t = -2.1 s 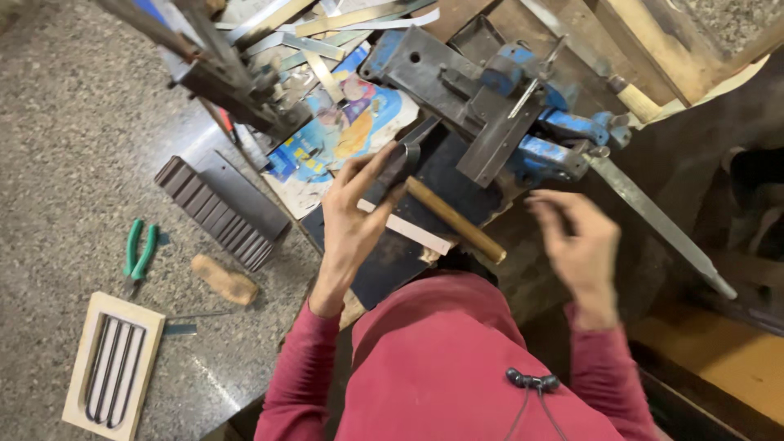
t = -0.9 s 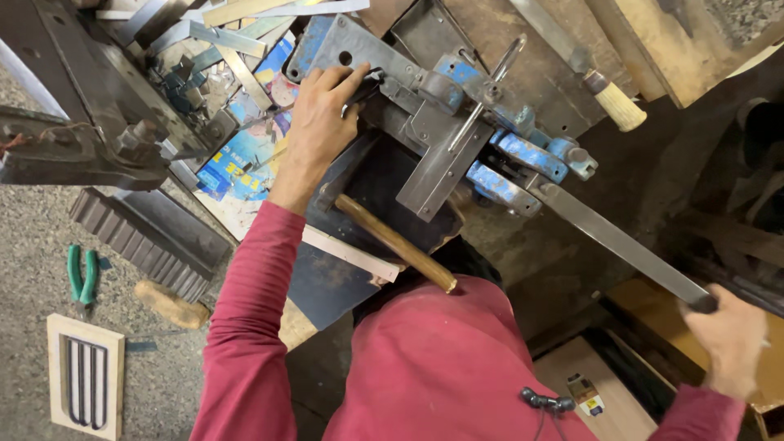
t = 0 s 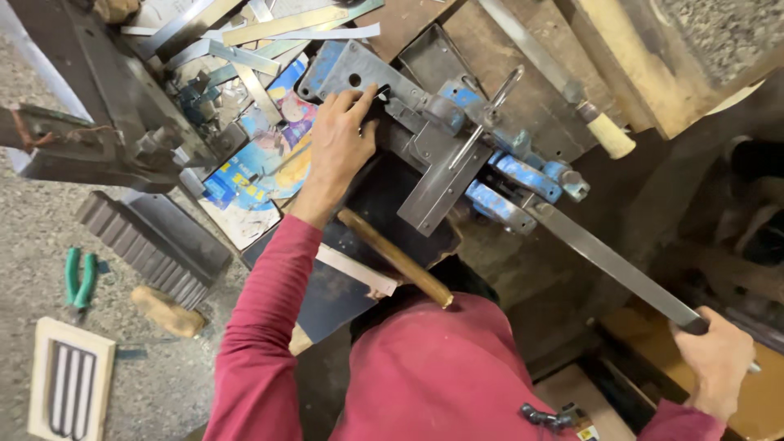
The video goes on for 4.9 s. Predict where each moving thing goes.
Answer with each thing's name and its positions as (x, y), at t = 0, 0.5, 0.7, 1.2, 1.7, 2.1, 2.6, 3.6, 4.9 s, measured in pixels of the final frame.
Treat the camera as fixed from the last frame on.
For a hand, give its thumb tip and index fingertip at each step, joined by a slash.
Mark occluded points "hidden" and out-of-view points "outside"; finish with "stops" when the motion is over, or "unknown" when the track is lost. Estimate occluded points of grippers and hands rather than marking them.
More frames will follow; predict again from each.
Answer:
U-shaped dark steel strip: (377, 98) (379, 96) (374, 99) (379, 96) (354, 111) (335, 280) (192, 363) (80, 424) outside
pale wooden template with rounded end: (349, 266) (349, 266) (349, 266) (349, 266) (349, 266) (349, 266) (350, 276) (392, 203) (316, 309)
long steel lever of the blue bender: (625, 272) (627, 272) (619, 269) (623, 262) (615, 256) (644, 289) stops
left hand: (374, 125)/(374, 86) (376, 122)/(372, 82) (377, 120)/(376, 81) (372, 119)/(379, 82) (342, 130)/(343, 89) (358, 278)/(293, 244) (206, 384)/(173, 336) (80, 440)/(34, 435) outside
right hand: (665, 316)/(681, 318) (673, 318)/(691, 315) (671, 316)/(684, 313) (669, 316)/(683, 308) (650, 310)/(671, 300) (459, 313)/(481, 291) (309, 358)/(272, 341) (352, 304)/(341, 293) (253, 419)/outside

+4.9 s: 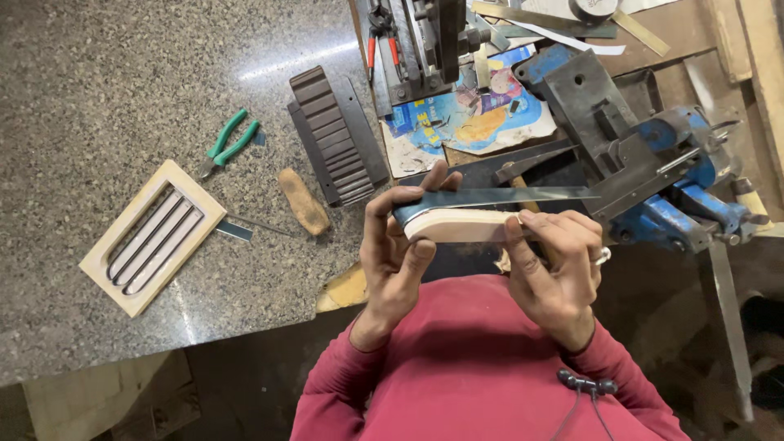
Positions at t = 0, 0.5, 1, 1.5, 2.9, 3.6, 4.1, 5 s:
U-shaped dark steel strip: (478, 197) (485, 193) (481, 186) (487, 186) (511, 189) (474, 143) (564, 148) (657, 70)
pale wooden template with rounded end: (478, 225) (475, 215) (478, 207) (476, 210) (495, 212) (457, 222) stops
long steel lever of the blue bender: (729, 325) (729, 325) (729, 325) (729, 325) (729, 325) (729, 325) (729, 325) (693, 317)
left hand: (427, 242)/(421, 192) (417, 209)/(417, 171) (387, 196)/(387, 162) (405, 197)/(393, 159) (401, 195)/(414, 178) (421, 227)/(407, 199) (518, 225)/(528, 204) (594, 116)/(612, 107)
right hand: (518, 233)/(506, 218) (494, 225)/(507, 207) (581, 240)/(595, 229) (564, 221)/(565, 222) (602, 215)/(591, 219) (506, 214)/(500, 210) (560, 172)/(546, 169) (701, 347)/(735, 339)

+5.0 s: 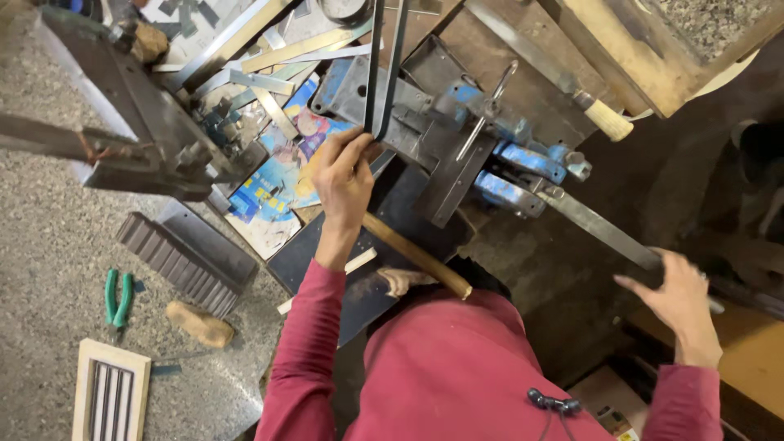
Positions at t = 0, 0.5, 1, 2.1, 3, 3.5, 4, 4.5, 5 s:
U-shaped dark steel strip: (385, 67) (393, 50) (398, 51) (406, 52) (365, 41) (268, 246) (121, 425) (83, 440) outside
pale wooden template with rounded end: (349, 266) (349, 266) (349, 266) (349, 266) (349, 266) (349, 266) (321, 280) (278, 307) (248, 351)
long steel lever of the blue bender: (612, 238) (644, 261) (621, 256) (630, 255) (619, 232) (609, 256) stops
left hand: (361, 146)/(365, 134) (369, 121)/(370, 109) (373, 117)/(376, 105) (370, 116)/(375, 107) (357, 115)/(353, 109) (213, 240)/(234, 230) (38, 437)/(54, 400) outside outside
right hand: (623, 272)/(657, 247) (700, 304)/(731, 302) (654, 286)/(688, 279) (676, 295)/(704, 292) (665, 280)/(687, 275) (554, 201)/(568, 181) (333, 293)/(321, 284) (276, 388)/(242, 358) (259, 407)/(211, 407)

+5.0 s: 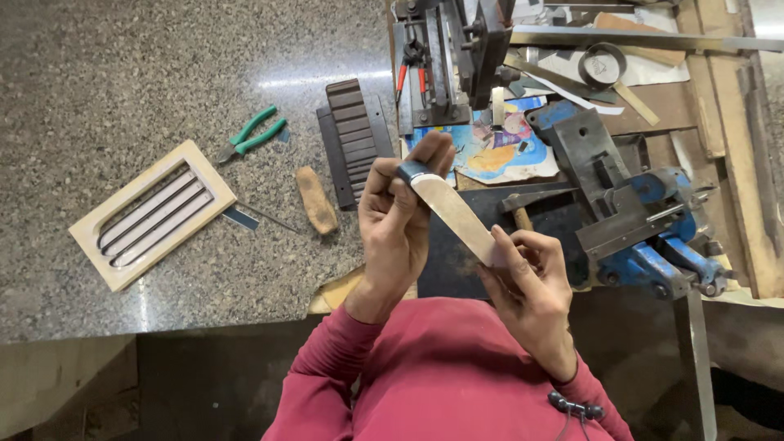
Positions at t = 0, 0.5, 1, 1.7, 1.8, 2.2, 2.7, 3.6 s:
U-shaped dark steel strip: (435, 184) (460, 210) (488, 216) (479, 197) (479, 201) (479, 189) (491, 191) (523, 203)
pale wooden template with rounded end: (468, 228) (471, 245) (479, 243) (477, 224) (472, 226) (464, 212) (467, 213) (508, 231)
left hand: (398, 182)/(408, 169) (419, 208)/(418, 196) (438, 210)/(432, 200) (445, 213)/(439, 172) (443, 209)/(436, 170) (387, 188)/(394, 160) (385, 193)/(381, 170) (426, 226)/(425, 175)
right hand: (481, 269)/(494, 230) (488, 272)/(506, 242) (505, 263)/(523, 236) (503, 242)/(516, 208) (498, 238)/(511, 205) (545, 228)/(577, 204) (560, 233)/(574, 223) (609, 236)/(616, 239)

